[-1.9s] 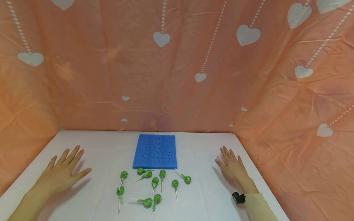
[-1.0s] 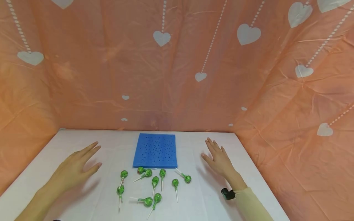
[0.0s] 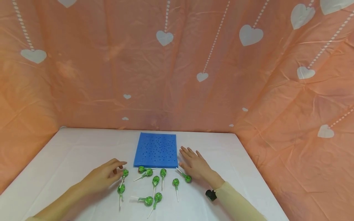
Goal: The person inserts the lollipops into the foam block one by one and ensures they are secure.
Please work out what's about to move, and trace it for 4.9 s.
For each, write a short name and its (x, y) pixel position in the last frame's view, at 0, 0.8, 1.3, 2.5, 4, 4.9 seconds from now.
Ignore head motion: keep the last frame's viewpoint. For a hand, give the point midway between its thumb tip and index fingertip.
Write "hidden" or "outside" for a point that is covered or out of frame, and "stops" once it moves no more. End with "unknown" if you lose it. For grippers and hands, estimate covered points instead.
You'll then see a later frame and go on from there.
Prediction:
green lollipop: (125, 174) (125, 175) (125, 175) (128, 159) (147, 133) (150, 137)
left hand: (124, 169) (126, 174) (127, 174) (127, 159) (145, 133) (148, 136)

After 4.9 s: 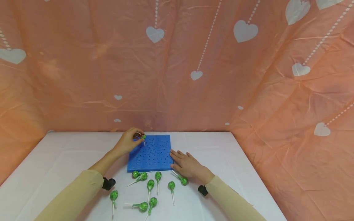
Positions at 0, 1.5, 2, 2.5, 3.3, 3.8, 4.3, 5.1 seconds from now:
left hand: (141, 138) (142, 140) (143, 138) (140, 142) (143, 166) (144, 174) stops

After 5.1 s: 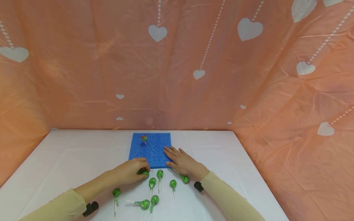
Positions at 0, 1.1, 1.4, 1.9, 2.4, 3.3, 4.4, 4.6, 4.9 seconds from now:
green lollipop: (145, 174) (146, 165) (146, 158) (147, 147) (149, 136) stops
left hand: (146, 176) (147, 166) (146, 159) (147, 147) (148, 136) stops

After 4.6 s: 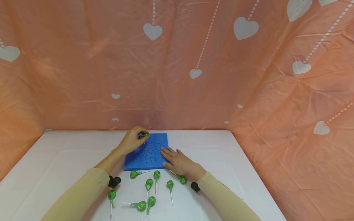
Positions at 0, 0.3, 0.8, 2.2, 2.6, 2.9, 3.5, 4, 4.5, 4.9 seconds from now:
left hand: (146, 136) (145, 136) (145, 138) (138, 141) (136, 157) (134, 166) (134, 175) (134, 178) (133, 177) (134, 174)

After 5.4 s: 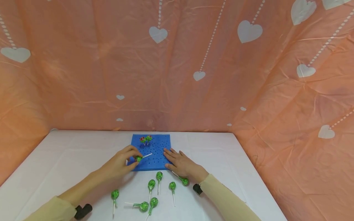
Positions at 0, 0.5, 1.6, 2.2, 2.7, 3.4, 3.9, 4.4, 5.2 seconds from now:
green lollipop: (140, 158) (144, 147) (154, 131) (154, 132) (154, 133) (154, 134) (154, 135) stops
left hand: (138, 161) (142, 149) (153, 131) (153, 133) stops

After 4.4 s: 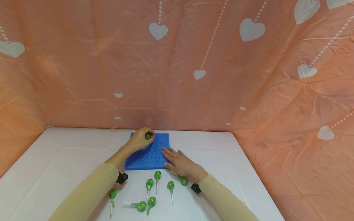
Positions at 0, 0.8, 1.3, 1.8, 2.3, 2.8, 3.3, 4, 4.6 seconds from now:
green lollipop: (149, 185) (149, 185) (149, 185) (149, 185) (149, 185) (150, 184) (150, 184) (150, 179) (150, 162)
left hand: (152, 136) (151, 135) (149, 137) (148, 158) (151, 175) (151, 182) (150, 183) (150, 178) (149, 162)

